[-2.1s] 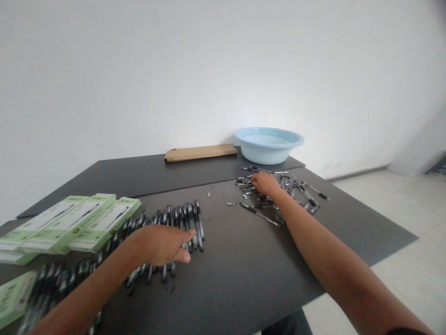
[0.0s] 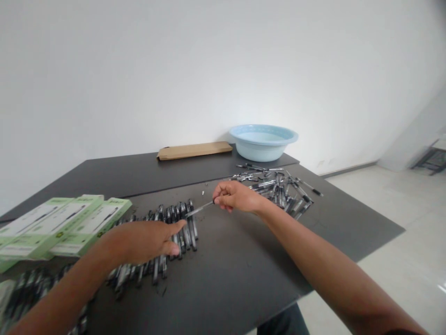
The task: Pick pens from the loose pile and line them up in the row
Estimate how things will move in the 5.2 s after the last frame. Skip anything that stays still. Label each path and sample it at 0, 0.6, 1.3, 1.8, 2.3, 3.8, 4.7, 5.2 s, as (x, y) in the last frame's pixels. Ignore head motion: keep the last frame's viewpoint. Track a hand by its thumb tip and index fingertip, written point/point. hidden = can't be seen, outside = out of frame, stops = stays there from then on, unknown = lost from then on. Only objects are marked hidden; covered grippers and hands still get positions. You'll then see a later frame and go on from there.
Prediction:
clear pen with black grip: (201, 208) (186, 226) (183, 226) (180, 225) (181, 224) (183, 223) (175, 221) (177, 221)
right hand: (215, 203)/(217, 201) (191, 229)/(191, 225) (196, 214)/(204, 228) (193, 220)/(200, 228) (194, 216)/(203, 226) (199, 218)/(196, 208) (213, 206)/(206, 205) (201, 211)/(204, 212)

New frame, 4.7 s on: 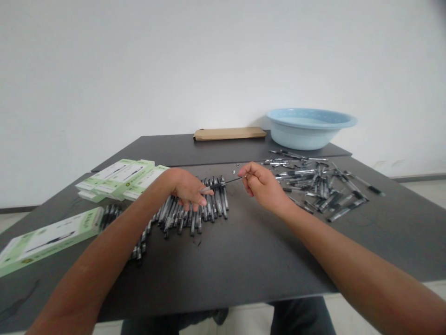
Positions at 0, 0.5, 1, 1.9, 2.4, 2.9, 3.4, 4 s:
thin ink refill with silver tip: (231, 181) (228, 183) (246, 168) (247, 167) (247, 167) (247, 168) (244, 169) (241, 171)
right hand: (247, 178)/(241, 176) (236, 181)/(237, 182) (258, 159)/(260, 167) (259, 158)/(262, 166) (260, 157)/(262, 166) (259, 158)/(261, 167) (256, 162)/(259, 170) (252, 165)/(252, 169)

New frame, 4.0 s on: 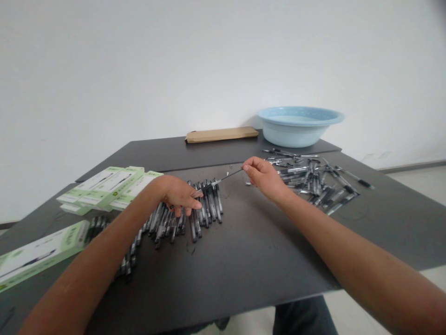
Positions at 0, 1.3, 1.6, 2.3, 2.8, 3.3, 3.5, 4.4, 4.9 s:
thin ink refill with silver tip: (233, 174) (231, 177) (231, 176) (230, 176) (228, 177) (228, 177) (228, 177) (226, 179) (225, 181)
right hand: (244, 167)/(244, 171) (253, 177)/(251, 169) (249, 174)/(247, 168) (246, 169)/(248, 168) (244, 170)/(246, 168) (244, 170)/(245, 169) (243, 170)/(245, 169) (241, 173)/(242, 171) (239, 175)/(240, 173)

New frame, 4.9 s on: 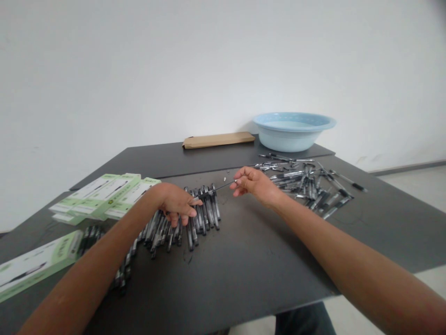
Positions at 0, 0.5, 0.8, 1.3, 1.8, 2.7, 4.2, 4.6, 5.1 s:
thin ink refill with silver tip: (222, 187) (220, 188) (219, 190) (214, 193) hidden hidden hidden hidden hidden
left hand: (196, 217)/(200, 202) (196, 218)/(200, 202) (198, 219)/(202, 203) (197, 219)/(203, 203) (199, 219)/(203, 210) (198, 220)/(202, 214) stops
right hand: (236, 181)/(237, 178) (234, 182)/(235, 180) (232, 184)/(232, 184) (226, 189)/(226, 187) (221, 197)/(219, 195) (218, 198)/(217, 195) (217, 196)/(216, 198) (217, 198)/(216, 199) (218, 191)/(219, 199)

